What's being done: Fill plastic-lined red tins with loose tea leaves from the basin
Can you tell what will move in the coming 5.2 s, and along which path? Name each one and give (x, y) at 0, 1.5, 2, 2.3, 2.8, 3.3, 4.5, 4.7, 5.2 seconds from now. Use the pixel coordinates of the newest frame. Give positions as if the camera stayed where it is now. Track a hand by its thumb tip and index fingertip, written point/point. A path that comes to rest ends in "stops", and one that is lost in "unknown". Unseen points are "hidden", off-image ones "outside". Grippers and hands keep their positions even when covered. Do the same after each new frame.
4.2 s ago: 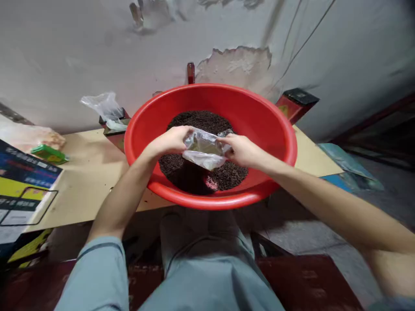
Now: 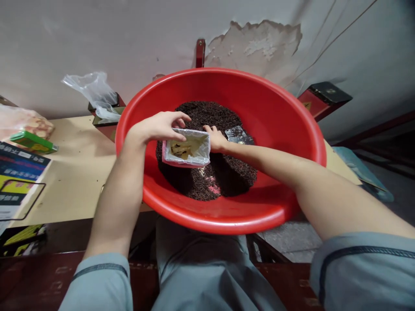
plastic-lined red tin: (186, 149) (179, 144) stops
left hand: (182, 138)/(188, 122) (179, 129)/(186, 120) (184, 122)/(189, 124) (182, 120)/(186, 123) (182, 115)/(180, 121) (180, 115)/(182, 120) (184, 120)/(188, 123) stops
right hand: (201, 149)/(196, 132) (200, 151)/(195, 134) (203, 150)/(197, 135) (204, 138)/(201, 127) (179, 113)/(181, 110) (200, 125)/(199, 115) (206, 135)/(205, 126) (203, 168)/(202, 146) (205, 144)/(206, 141)

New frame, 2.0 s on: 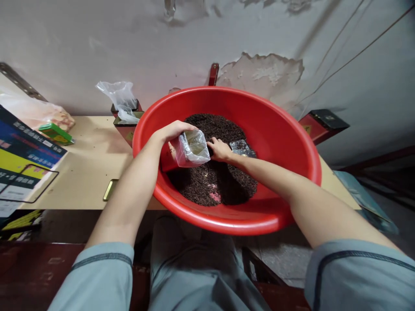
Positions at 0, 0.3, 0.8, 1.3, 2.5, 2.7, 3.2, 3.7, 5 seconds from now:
right hand: (208, 159)/(204, 144) (210, 147)/(208, 137) (193, 123)/(194, 120) (209, 135)/(208, 126) (213, 144)/(213, 136) (207, 176)/(208, 155) (211, 153)/(212, 151) (213, 118)/(209, 126) (200, 124)/(197, 129)

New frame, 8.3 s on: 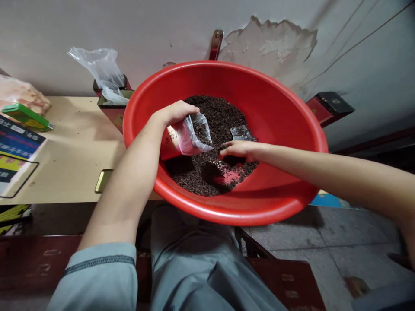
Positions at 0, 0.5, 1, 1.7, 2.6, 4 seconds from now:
plastic-lined red tin: (187, 136) (187, 136) (187, 135) (187, 136) (187, 136) (197, 124)
left hand: (199, 114)/(199, 117) (202, 106)/(199, 115) (202, 107)/(200, 115) (199, 108)/(200, 115) (199, 109)/(199, 115) (187, 102)/(191, 98)
right hand: (218, 158)/(218, 154) (214, 97)/(208, 112) (198, 166)/(203, 147) (197, 184)/(192, 173) (213, 125)/(211, 119) (219, 169)/(217, 166)

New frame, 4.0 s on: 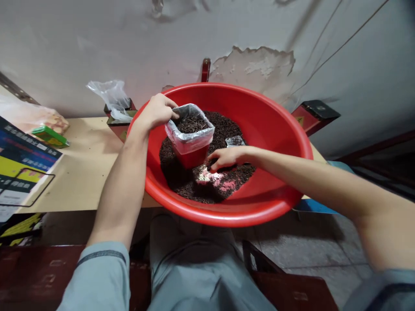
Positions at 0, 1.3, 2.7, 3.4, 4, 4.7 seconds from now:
plastic-lined red tin: (190, 136) (217, 158) (220, 155) (215, 160) (213, 166) (212, 168)
left hand: (180, 118)/(184, 114) (189, 159)/(184, 143) (214, 108)/(210, 118) (216, 162)/(216, 163) (211, 172)/(216, 169) (219, 160)/(220, 164)
right hand: (212, 174)/(210, 172) (219, 136)/(216, 136) (231, 143)/(226, 148) (227, 149)/(222, 153) (222, 156)/(217, 160) (221, 158)/(217, 162)

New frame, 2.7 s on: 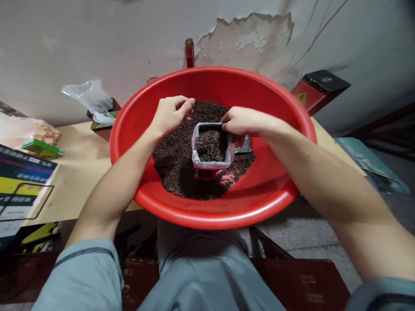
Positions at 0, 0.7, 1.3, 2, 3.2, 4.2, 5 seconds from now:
plastic-lined red tin: (212, 149) (207, 155) (206, 161) (204, 164) (210, 161) (218, 158) (218, 155)
left hand: (197, 98)/(195, 110) (207, 158)/(209, 158) (205, 168)/(210, 164) (211, 154)/(214, 157) (190, 115)/(196, 115) (175, 113)/(183, 116) (178, 126)/(182, 123)
right hand: (222, 135)/(218, 140) (218, 141)/(214, 146) (214, 150)/(209, 155) (214, 152)/(210, 157) (225, 149)/(221, 153) (232, 143)/(234, 148) (233, 145)/(236, 150)

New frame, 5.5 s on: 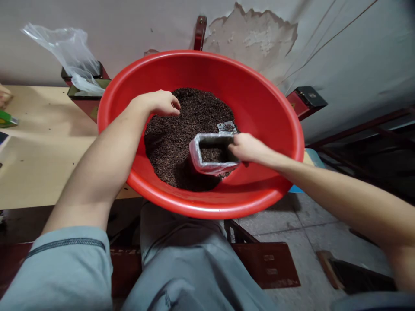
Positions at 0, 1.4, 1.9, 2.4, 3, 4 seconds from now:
left hand: (178, 116)/(181, 111) (188, 141)/(173, 115) (188, 140)/(179, 120) (169, 123)/(169, 115) (220, 129)/(215, 126) (184, 142)/(178, 119)
right hand: (233, 143)/(233, 150) (220, 132)/(223, 138) (235, 99)/(234, 104) (233, 107)/(232, 109) (227, 113)/(228, 112) (223, 121)/(223, 121)

